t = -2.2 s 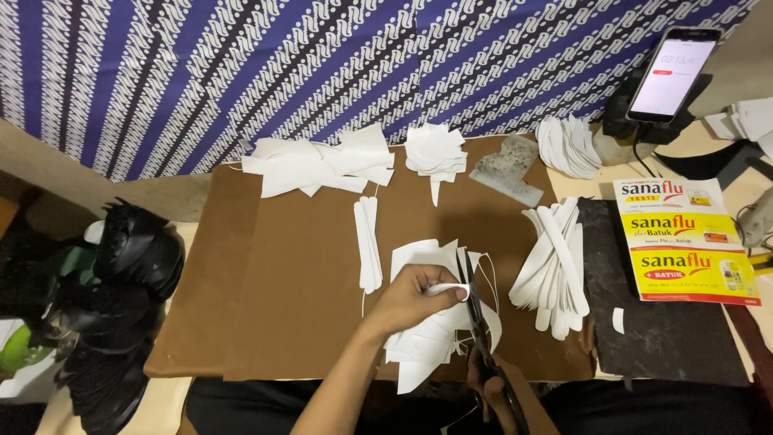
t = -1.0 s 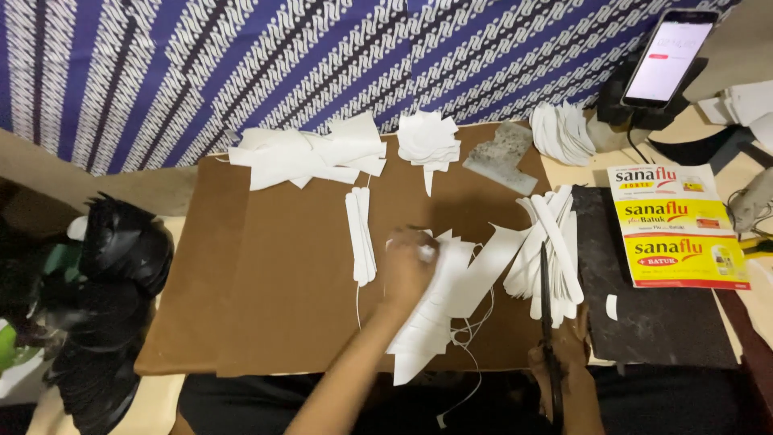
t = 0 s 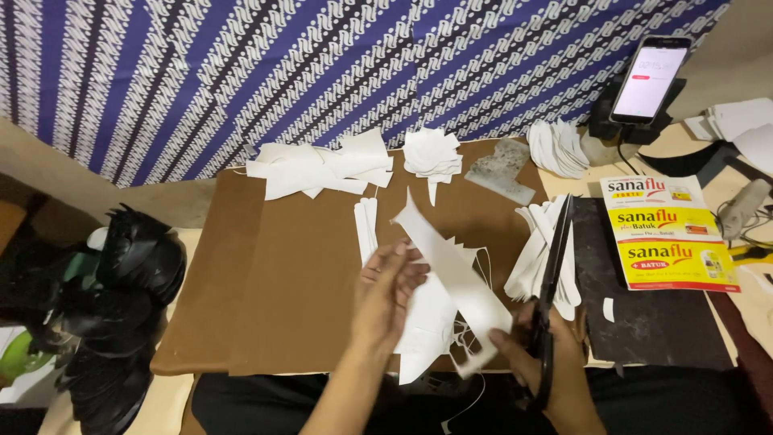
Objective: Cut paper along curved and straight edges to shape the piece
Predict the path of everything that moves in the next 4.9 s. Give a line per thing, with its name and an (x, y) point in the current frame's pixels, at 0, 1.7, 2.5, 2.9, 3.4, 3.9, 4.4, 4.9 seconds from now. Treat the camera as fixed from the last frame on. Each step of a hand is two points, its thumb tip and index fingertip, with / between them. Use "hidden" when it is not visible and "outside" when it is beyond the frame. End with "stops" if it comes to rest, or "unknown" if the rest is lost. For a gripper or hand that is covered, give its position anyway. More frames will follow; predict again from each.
black scissors: (543, 308) (504, 339) (469, 353) (471, 352) (471, 355) (471, 357) (470, 351) (469, 350)
white paper sheet piece: (457, 278) (432, 283) (438, 281) (438, 283) (438, 285) (436, 283) (440, 294) (441, 295)
left hand: (407, 254)/(404, 249) (445, 301)/(440, 261) (452, 300)/(445, 261) (452, 302)/(445, 262) (453, 305)/(446, 264) (452, 304)/(444, 259) (455, 312)/(450, 267) (455, 312)/(450, 262)
right hand: (492, 335)/(520, 327) (522, 381)/(494, 396) (464, 378)/(458, 399) (469, 381)/(459, 402) (468, 381)/(462, 402) (460, 384)/(477, 413) (473, 381)/(465, 405) (462, 381)/(471, 410)

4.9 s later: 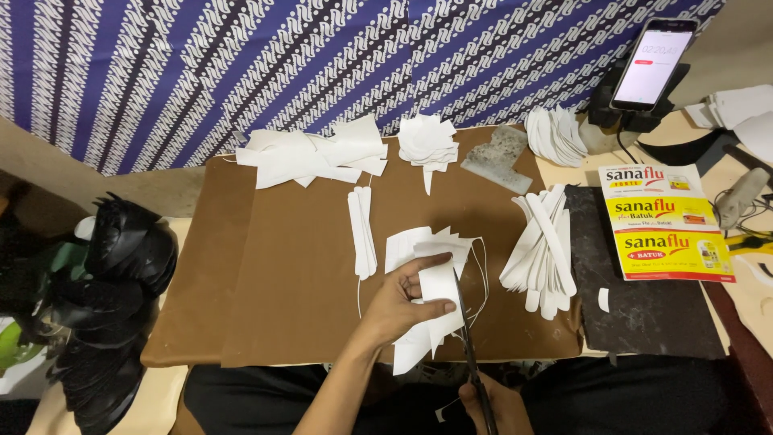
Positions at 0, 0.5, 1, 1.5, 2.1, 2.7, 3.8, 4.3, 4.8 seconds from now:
black scissors: (467, 344) (469, 344) (469, 346) (469, 343) (466, 343) (470, 338) (478, 335) stops
white paper sheet piece: (440, 290) (443, 293) (442, 297) (443, 301) (438, 297) (444, 296) (454, 311) (455, 316) (437, 307)
left hand: (455, 307)/(449, 256) (458, 307)/(451, 254) (456, 309)/(449, 256) (454, 307)/(446, 253) (451, 301)/(441, 242) (457, 308)/(447, 256) (464, 326)/(457, 271) (465, 332)/(463, 277) (462, 291)/(456, 306)
right hand: (460, 375)/(468, 404) (468, 380)/(461, 399) (461, 380)/(443, 374) (464, 387)/(450, 373) (457, 388)/(454, 383) (463, 376)/(456, 386) (473, 374)/(446, 370) (481, 374)/(461, 358) (483, 388)/(460, 387)

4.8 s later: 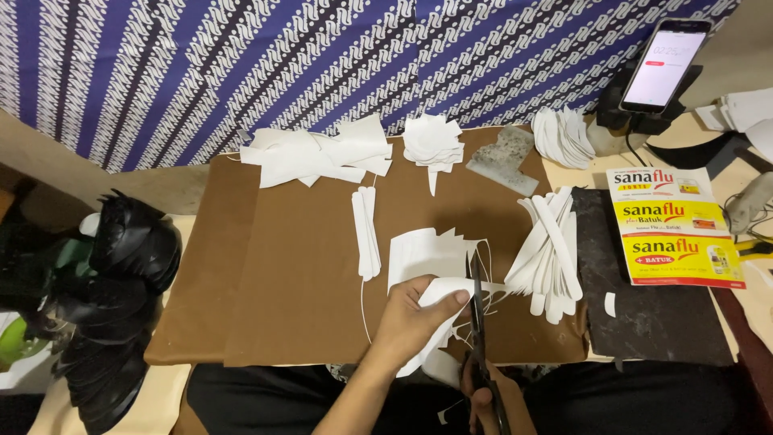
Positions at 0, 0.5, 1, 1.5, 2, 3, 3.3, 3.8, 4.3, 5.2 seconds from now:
white paper sheet piece: (441, 308) (432, 290) (429, 282) (452, 276) (452, 278) (455, 271) (456, 272) (463, 282) (463, 279) (468, 275)
left hand: (466, 292)/(459, 307) (453, 300)/(457, 302) (449, 299)/(449, 295) (464, 285)/(458, 268) (467, 290)/(459, 272) (451, 292)/(451, 260) (452, 292)/(452, 259) (457, 304)/(455, 263) stops
right hand: (486, 390)/(463, 388) (494, 396)/(479, 409) (485, 394)/(489, 413) (492, 360)/(464, 398) (470, 365)/(449, 358) (462, 377)/(465, 396) (461, 375)/(467, 397) (469, 376)/(457, 369) (463, 372)/(466, 395) (467, 368)/(462, 381)

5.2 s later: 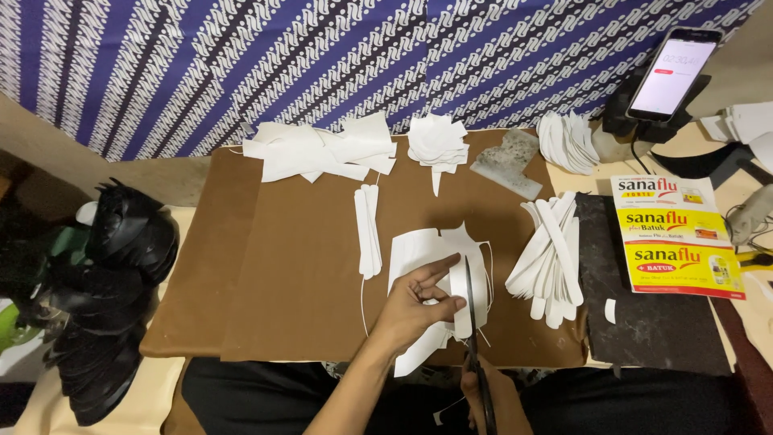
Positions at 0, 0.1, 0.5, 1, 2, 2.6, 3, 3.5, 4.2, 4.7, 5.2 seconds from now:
white paper sheet piece: (471, 275) (472, 276) (472, 268) (472, 257) (479, 263) (481, 264) (488, 273) (483, 285) (479, 297) stops
rounded white paper strip: (460, 302) (461, 302) (461, 301) (466, 315) (466, 319) (467, 323) (470, 337) (462, 315) (459, 285) (455, 282) (446, 287)
left hand: (463, 303)/(460, 260) (464, 304)/(461, 260) (465, 300)/(459, 252) (466, 298)/(460, 253) (465, 299)/(460, 256) (468, 305)/(461, 257) (471, 322)/(470, 274) (466, 276)/(450, 296) (460, 280)/(455, 294) (459, 280)/(457, 293) (460, 296)/(451, 302)
right hand: (467, 368)/(460, 381) (467, 366)/(461, 381) (464, 369)/(466, 390) (470, 374)/(459, 369) (469, 371)/(459, 339) (463, 372)/(456, 364) (476, 364)/(460, 333) (473, 367)/(460, 330) (479, 363)/(466, 375) (475, 352)/(477, 379) (494, 371)/(471, 380)

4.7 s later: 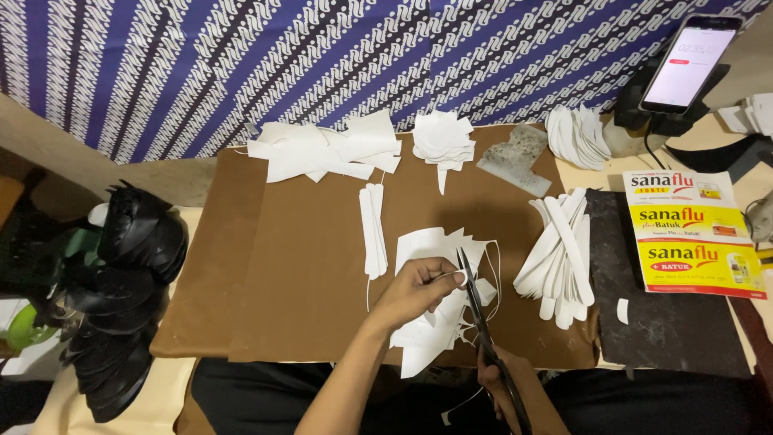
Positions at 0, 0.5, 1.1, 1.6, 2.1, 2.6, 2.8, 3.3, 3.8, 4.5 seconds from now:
black scissors: (482, 330) (480, 331) (512, 321) (544, 339) (549, 331) (517, 306) (515, 295) (534, 293) (485, 349) (475, 340)
white paper sheet piece: (484, 292) (485, 296) (503, 265) (503, 265) (479, 247) (471, 264) (471, 318) (463, 278) (451, 253) (452, 275)
rounded white paper strip: (457, 279) (447, 284) (384, 239) (378, 230) stops
left hand: (463, 276)/(461, 289) (464, 292)/(455, 298) (383, 229)/(388, 221) (476, 263)/(469, 259) (481, 265)/(474, 260) (457, 300)/(468, 300) (446, 275)/(479, 251) (453, 291)/(455, 265) (451, 272)/(443, 237) (455, 291)/(450, 254)
right hand: (482, 348)/(483, 374) (499, 368)/(477, 376) (492, 335)/(503, 348) (525, 354)/(525, 366) (538, 353)/(530, 363) (474, 330)/(501, 302) (469, 306)/(496, 312) (515, 306)/(512, 304) (481, 401)/(471, 391) (476, 383)/(462, 339)

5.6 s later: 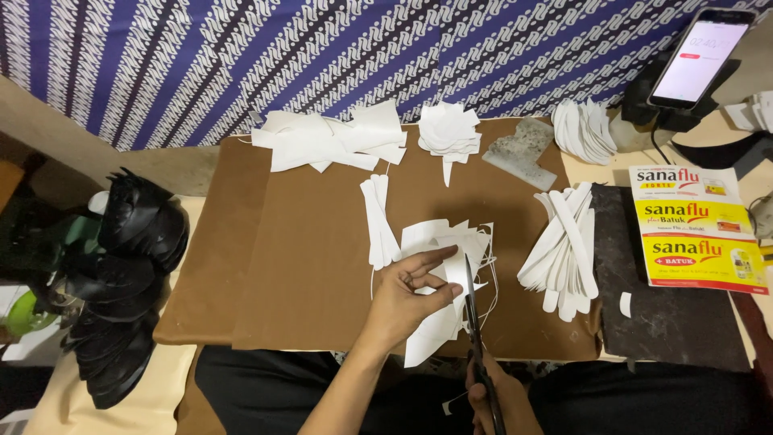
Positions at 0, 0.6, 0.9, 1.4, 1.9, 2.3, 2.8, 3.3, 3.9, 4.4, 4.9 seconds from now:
white paper sheet piece: (457, 273) (453, 275) (455, 276) (457, 279) (452, 277) (459, 289) (456, 289) (459, 295) (458, 296) (462, 305) (457, 303)
left hand: (460, 288)/(455, 251) (460, 290)/(454, 247) (463, 293)/(459, 249) (465, 298)/(459, 249) (461, 287)/(457, 242) (466, 304)/(463, 253) (464, 304)/(460, 250) (464, 303)/(462, 250) (462, 299)/(453, 237) (465, 300)/(459, 243) (459, 292)/(449, 228)
right hand: (468, 371)/(462, 357) (464, 375)/(474, 394) (467, 378)/(467, 392) (469, 380)/(475, 396) (475, 389)/(472, 400) (475, 379)/(465, 392) (466, 387)/(476, 401) (473, 383)/(470, 392) (461, 384)/(473, 398) (479, 384)/(453, 357) (469, 385)/(463, 383)

